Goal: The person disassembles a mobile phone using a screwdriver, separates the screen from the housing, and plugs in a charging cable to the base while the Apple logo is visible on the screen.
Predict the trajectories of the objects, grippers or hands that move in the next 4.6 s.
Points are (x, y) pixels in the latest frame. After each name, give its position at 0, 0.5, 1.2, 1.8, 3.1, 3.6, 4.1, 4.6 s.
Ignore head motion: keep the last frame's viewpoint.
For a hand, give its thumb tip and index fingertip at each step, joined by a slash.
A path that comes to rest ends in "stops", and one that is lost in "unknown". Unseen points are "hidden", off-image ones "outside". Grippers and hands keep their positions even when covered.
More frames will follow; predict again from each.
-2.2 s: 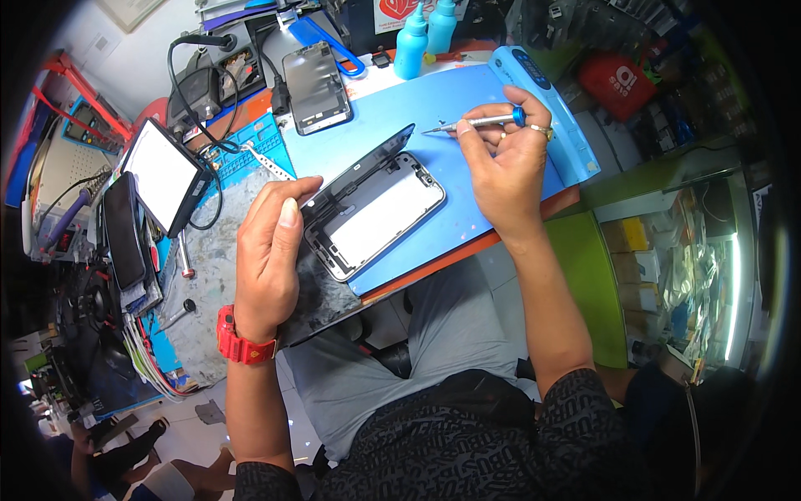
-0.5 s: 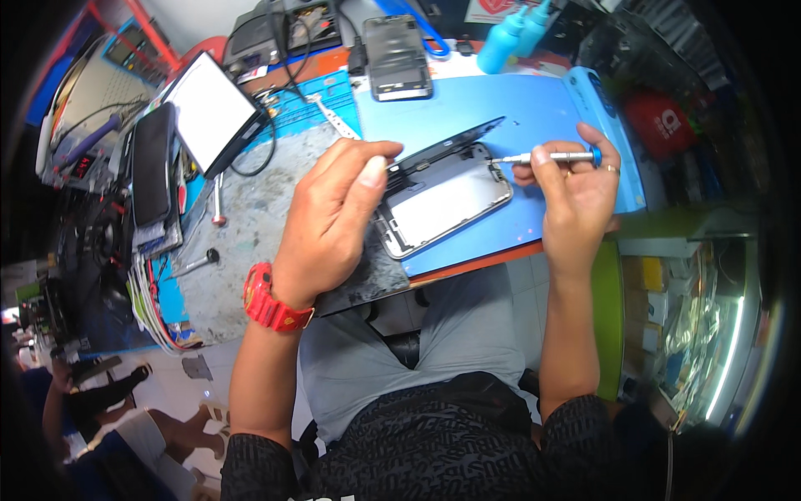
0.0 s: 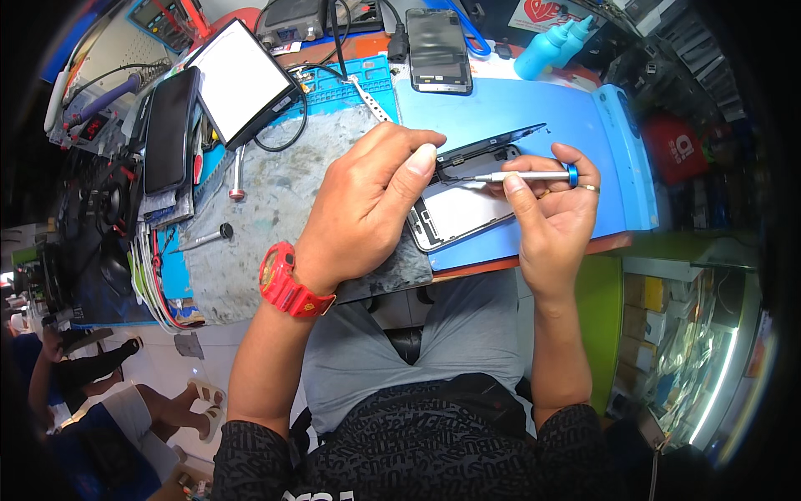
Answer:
silver precision screwdriver with blue cap: (523, 177) (522, 175) (524, 175) (521, 170) (517, 170) (517, 174) (477, 159) hidden
right hand: (510, 182)/(550, 142) (508, 181)/(549, 142) (513, 181)/(554, 141) (519, 166)/(550, 135) (514, 169)/(544, 137) (502, 180)/(538, 129) (474, 171)/(448, 92) (471, 149)/(432, 81)

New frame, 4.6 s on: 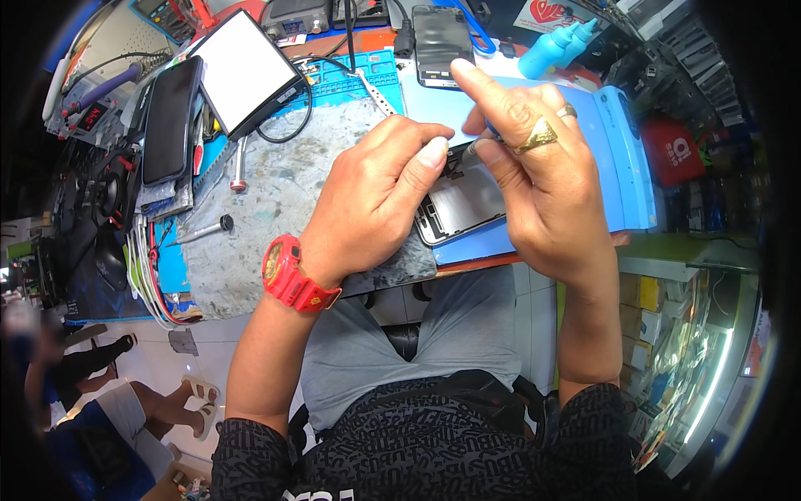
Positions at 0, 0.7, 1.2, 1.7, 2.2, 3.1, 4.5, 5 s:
silver precision screwdriver with blue cap: hidden hidden (663, 160) (565, 129) (550, 124) (567, 148) (534, 140) (526, 138)
smartphone with loose black screen: (467, 187) (466, 187) (481, 180) (479, 178) (481, 180) (479, 177) stops
left hand: (440, 150)/(446, 138) (440, 149)/(445, 137) (434, 148)/(441, 138) (425, 146)/(435, 137) (427, 146)/(435, 137) (426, 140)/(433, 134) (441, 137)/(437, 133) (436, 133)/(440, 131)
right hand: (480, 143)/(446, 75) (477, 146)/(432, 75) (658, 138)/(666, 91) (554, 132)/(559, 128) (548, 130)/(558, 127) (537, 152)/(545, 148) (519, 148)/(538, 148) (519, 149)/(532, 146)

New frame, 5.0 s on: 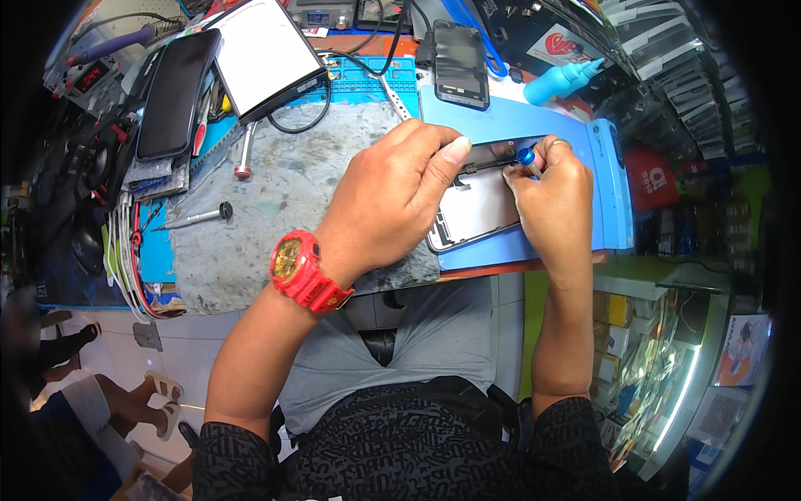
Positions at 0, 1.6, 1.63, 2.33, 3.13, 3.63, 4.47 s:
silver precision screwdriver with blue cap: (526, 159) (597, 154) (596, 153) (579, 144) (579, 145) (587, 156) (591, 159)
left hand: (456, 145)/(454, 143) (434, 146)/(437, 146) (434, 146)/(437, 146) (438, 146)/(440, 147) stops
right hand: (518, 168)/(530, 166) (589, 149)/(627, 145) (587, 147)/(627, 143) (569, 135)/(601, 130) (571, 135)/(603, 133) (576, 143)/(611, 131) (579, 147)/(615, 133)

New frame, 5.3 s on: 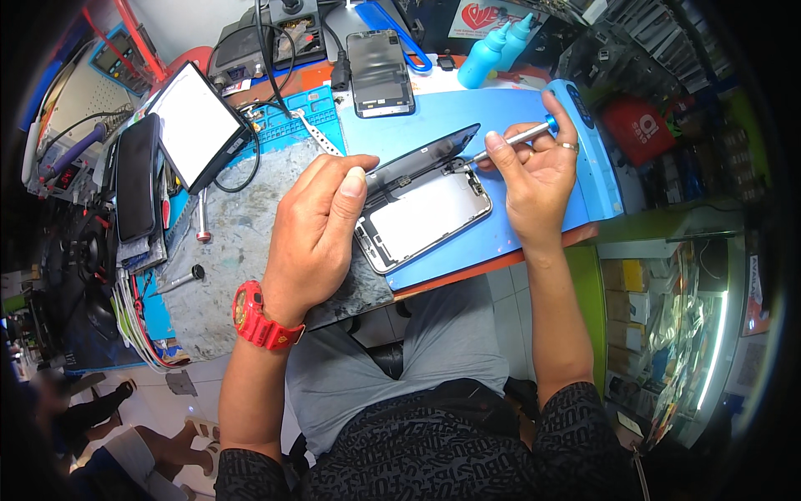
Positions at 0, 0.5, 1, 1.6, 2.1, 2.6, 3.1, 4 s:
silver precision screwdriver with blue cap: (513, 140) (511, 139) (510, 141) (490, 145) (484, 139) (477, 137) (531, 144) (553, 150)
left hand: (360, 173)/(370, 168) (359, 173)/(370, 168) (359, 174)/(371, 167) (360, 174)/(371, 169) (359, 174)/(372, 168) (362, 175)/(372, 170) (369, 186)/(377, 176) (404, 260)/(400, 184)
right hand: (488, 139)/(537, 93) (486, 138)/(533, 91) (482, 141)/(533, 93) (480, 150)/(485, 94) (480, 141)/(482, 86) (475, 138)/(473, 80) (541, 138)/(571, 90) (560, 170)/(562, 158)

